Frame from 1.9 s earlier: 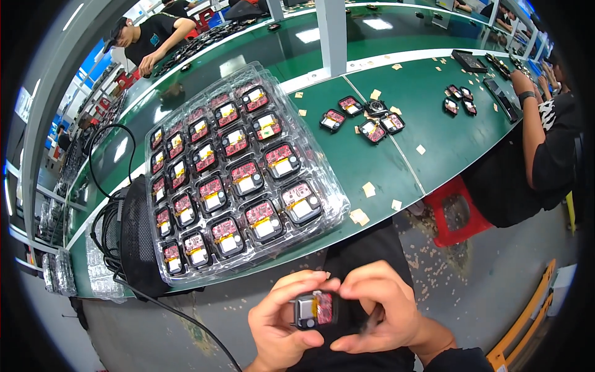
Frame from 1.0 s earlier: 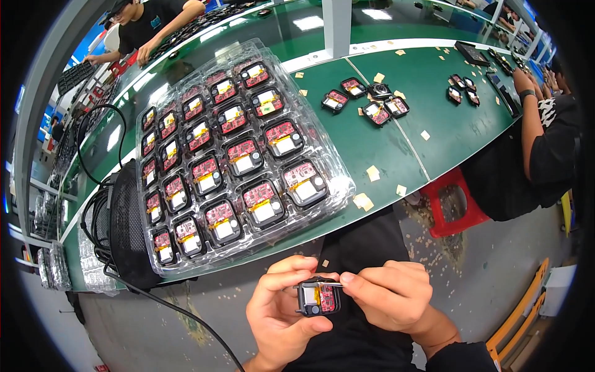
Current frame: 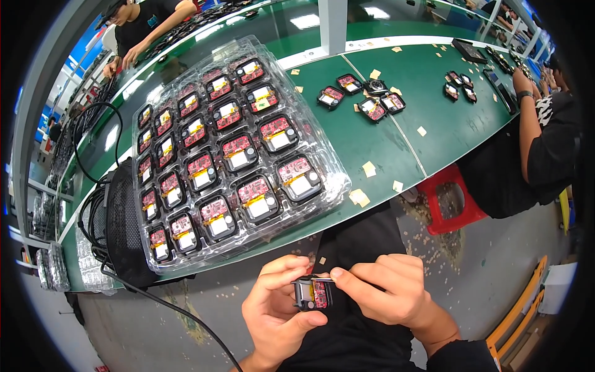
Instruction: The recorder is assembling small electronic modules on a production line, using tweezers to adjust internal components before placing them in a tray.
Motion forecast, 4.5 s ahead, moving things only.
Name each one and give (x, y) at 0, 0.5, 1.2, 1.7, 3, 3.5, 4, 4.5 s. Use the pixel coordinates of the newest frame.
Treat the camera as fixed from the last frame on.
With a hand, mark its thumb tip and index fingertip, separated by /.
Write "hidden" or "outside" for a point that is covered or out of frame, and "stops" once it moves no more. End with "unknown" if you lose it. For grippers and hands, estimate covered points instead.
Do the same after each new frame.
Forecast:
black module with red circuit board: (313, 293) (312, 297) (174, 259) (156, 105) (163, 100) stops
black module with red circuit board: (373, 109) (373, 109) (373, 109) (371, 128) (316, 294) (302, 285) (304, 278) (306, 280)
metal tweezers: (324, 279) (325, 283) hidden hidden (360, 310) (332, 287) (321, 271) (325, 274)
left hand: (333, 323)/(300, 268) (329, 322)/(299, 270) (167, 278)/(156, 222) (152, 100)/(149, 93) (331, 323)/(304, 269) (272, 296)/(295, 261) (278, 294)/(294, 258) (284, 294)/(299, 259)
right hand: (352, 284)/(337, 272) (350, 287)/(337, 276) (369, 158)/(381, 132) (360, 140)/(375, 128) (322, 320)/(323, 295) (317, 326)/(313, 266) (338, 276)/(338, 264) (336, 281)/(338, 270)

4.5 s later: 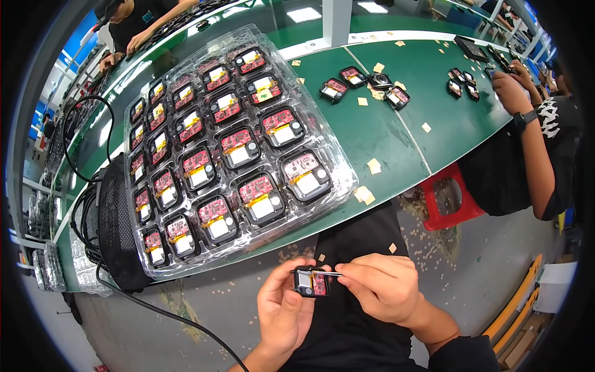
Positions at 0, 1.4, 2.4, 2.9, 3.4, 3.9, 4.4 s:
black module with red circuit board: (311, 282) (318, 284) (318, 281) (323, 285) (324, 284) (326, 283) (328, 289)
left hand: (287, 296)/(301, 258) (304, 298)/(309, 263) (291, 285)/(308, 260) (303, 293)/(311, 263) (302, 289)/(312, 261) (304, 291)/(309, 260) (309, 302)/(310, 267)
right hand: (340, 280)/(342, 269) (346, 278)/(345, 269) (350, 275)/(343, 266) (352, 278)/(348, 268) (354, 276)/(351, 267) (345, 278)/(345, 270) (349, 278)/(351, 270)

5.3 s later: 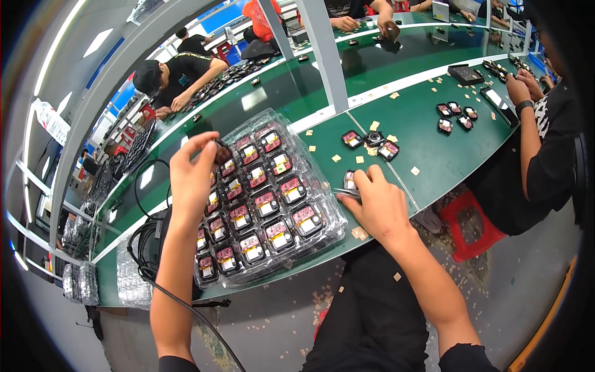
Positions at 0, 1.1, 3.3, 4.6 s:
black module with red circuit board: (352, 181) (360, 183) (345, 298) (348, 298)
metal tweezers: (346, 193) (362, 202) (360, 295) (358, 295)
left hand: (213, 145)/(219, 140) (243, 175)/(256, 153) (346, 318)/(344, 285) (354, 315)/(344, 287)
right hand: (345, 197)/(358, 184) (360, 200)/(369, 184) (370, 301)/(365, 289) (368, 300)/(363, 290)

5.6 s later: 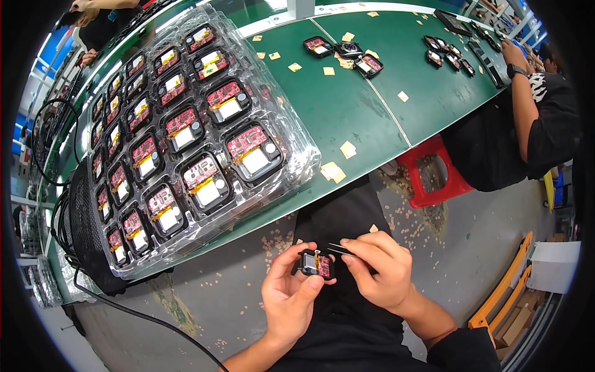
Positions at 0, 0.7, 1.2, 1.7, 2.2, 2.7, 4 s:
black module with red circuit board: (317, 265) (320, 268) (320, 270) (322, 269) (321, 267) (320, 264) (151, 44)
black module with red circuit board: (368, 65) (368, 65) (368, 65) (368, 65) (368, 65) (368, 65) (370, 78)
metal tweezers: (340, 249) (330, 257) (329, 261) (329, 259) (329, 257) (326, 255) (360, 78)
left hand: (318, 277)/(304, 243) (327, 283)/(309, 246) (326, 285)/(306, 248) (327, 285)/(307, 248) (329, 282)/(308, 247) (325, 281)/(307, 246) (147, 40)/(150, 32)
right hand: (347, 254)/(345, 242) (347, 262)/(340, 251) (340, 266)/(338, 255) (340, 265)/(337, 254) (339, 264)/(337, 254) (340, 262)/(337, 251) (353, 95)/(372, 83)

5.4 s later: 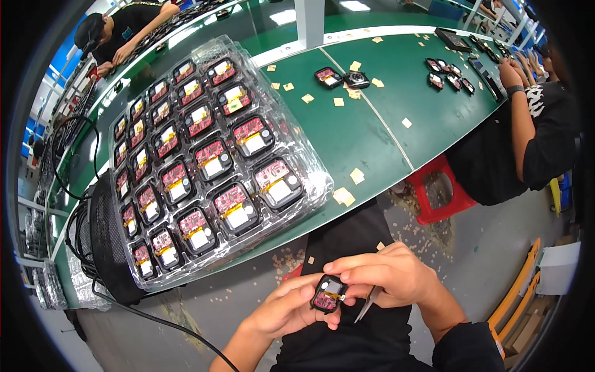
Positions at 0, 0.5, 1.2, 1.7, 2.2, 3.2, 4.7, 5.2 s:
black module with red circuit board: (328, 294) (315, 280) (320, 281) (324, 282) (325, 282) (325, 281) (217, 61) (217, 63)
metal tweezers: (365, 307) (330, 273) (332, 270) (333, 273) (335, 272) (334, 271) (341, 135) (341, 135)
left hand: (300, 283)/(344, 279) (315, 296)/(304, 262) (321, 295)/(312, 264) (328, 296)/(316, 265) (328, 296)/(317, 263) (330, 292)/(316, 262) (214, 61)/(209, 52) (217, 62)/(214, 55)
right hand: (342, 301)/(343, 278) (344, 279)/(342, 269) (347, 276)/(346, 267) (348, 275)/(347, 270) (349, 275)/(348, 270) (350, 275)/(348, 270) (351, 143)/(353, 137) (351, 144)/(353, 138)

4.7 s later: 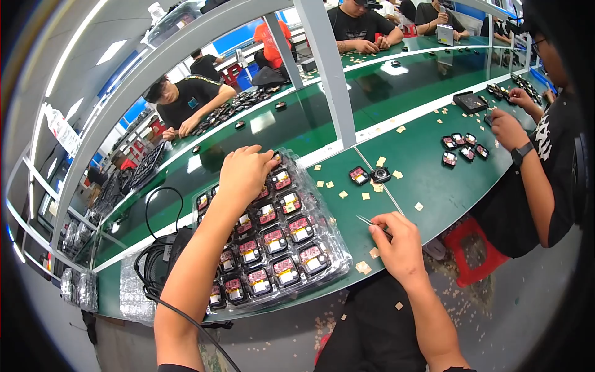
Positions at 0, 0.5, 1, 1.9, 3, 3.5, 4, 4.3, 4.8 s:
black module with red circuit board: (359, 176) (359, 176) (359, 176) (359, 176) (359, 176) (359, 176) (359, 176) (363, 178) (368, 206)
metal tweezers: (366, 221) (366, 221) (376, 219) (384, 206) (378, 214) (371, 218) (376, 207) (378, 210) (381, 215)
clear empty plastic tray: (136, 293) (136, 293) (136, 293) (132, 293) (190, 236) (266, 233) stops
left hand: (274, 162)/(270, 152) (276, 162)/(273, 155) (292, 309)/(286, 285) (162, 324)/(151, 315) (90, 227)/(96, 226) (189, 206)/(169, 176) (212, 230)/(208, 205) (237, 329)/(225, 277) outside
right hand: (373, 228)/(376, 222) (373, 228)/(376, 222) (384, 226)/(386, 222) (393, 213)/(395, 210) (384, 221)/(387, 217) (379, 226)/(383, 221) (384, 212)/(385, 204) (362, 202)/(368, 182) (375, 216)/(377, 205)

